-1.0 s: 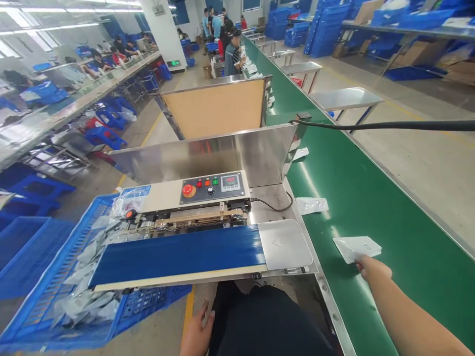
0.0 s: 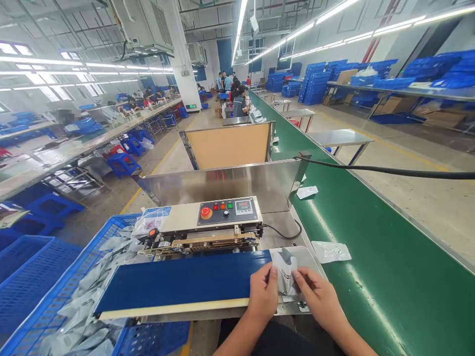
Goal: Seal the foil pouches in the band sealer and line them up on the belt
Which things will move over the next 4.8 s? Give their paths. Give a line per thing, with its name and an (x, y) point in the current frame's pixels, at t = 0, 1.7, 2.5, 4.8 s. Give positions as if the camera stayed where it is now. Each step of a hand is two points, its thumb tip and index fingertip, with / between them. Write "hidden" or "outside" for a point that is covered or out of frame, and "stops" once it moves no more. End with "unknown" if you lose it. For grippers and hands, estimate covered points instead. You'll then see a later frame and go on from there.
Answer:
silver foil pouch: (284, 270) (184, 264) hidden hidden
silver foil pouch: (331, 252) (345, 253) hidden hidden
left hand: (277, 264)/(285, 276) (230, 273)/(233, 271) unknown
right hand: (291, 272)/(290, 276) (347, 258)/(349, 267) unknown

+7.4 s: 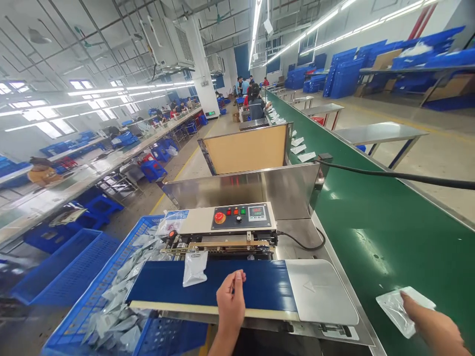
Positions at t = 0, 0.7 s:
left hand: (239, 273)/(243, 272) (284, 275)/(291, 281)

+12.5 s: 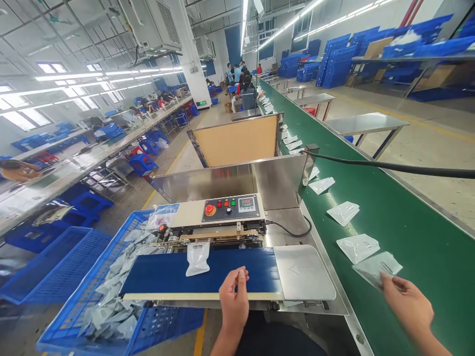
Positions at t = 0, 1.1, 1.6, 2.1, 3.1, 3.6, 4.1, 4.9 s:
silver foil pouch: (377, 268) (270, 256) (234, 258) (234, 258) (234, 258) hidden hidden hidden
silver foil pouch: (358, 246) (358, 246) (358, 246) (309, 251) (268, 254) (232, 256) stops
silver foil pouch: (343, 213) (343, 213) (343, 213) (343, 213) (343, 213) (343, 213) (383, 277) (276, 264)
left hand: (242, 270)/(246, 268) (262, 243)/(266, 255) (215, 258)/(213, 255) (226, 269)/(228, 267) (261, 241)/(264, 252) (205, 265)/(206, 263) (224, 270)/(225, 268) (274, 247)/(272, 262)
right hand: (386, 274)/(389, 282) (281, 248)/(285, 256) (301, 237)/(301, 243) unknown

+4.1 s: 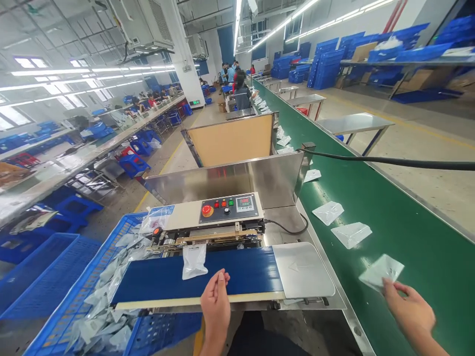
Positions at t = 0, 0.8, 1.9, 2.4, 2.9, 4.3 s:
silver foil pouch: (381, 272) (278, 265) (199, 262) (199, 262) (199, 262) hidden
silver foil pouch: (351, 233) (351, 233) (377, 278) (283, 261) (271, 256) (181, 267)
silver foil pouch: (328, 212) (328, 212) (328, 212) (328, 212) (328, 212) (305, 258)
left hand: (223, 274)/(223, 271) (273, 248)/(271, 263) (213, 282)/(214, 279) (277, 255)/(283, 261) (264, 245)/(265, 263) (292, 266)/(290, 256)
right hand: (386, 279)/(392, 289) (288, 252)/(290, 261) (379, 270)/(385, 277) (287, 260)/(285, 247) (282, 242)/(286, 253) (307, 262)/(309, 263)

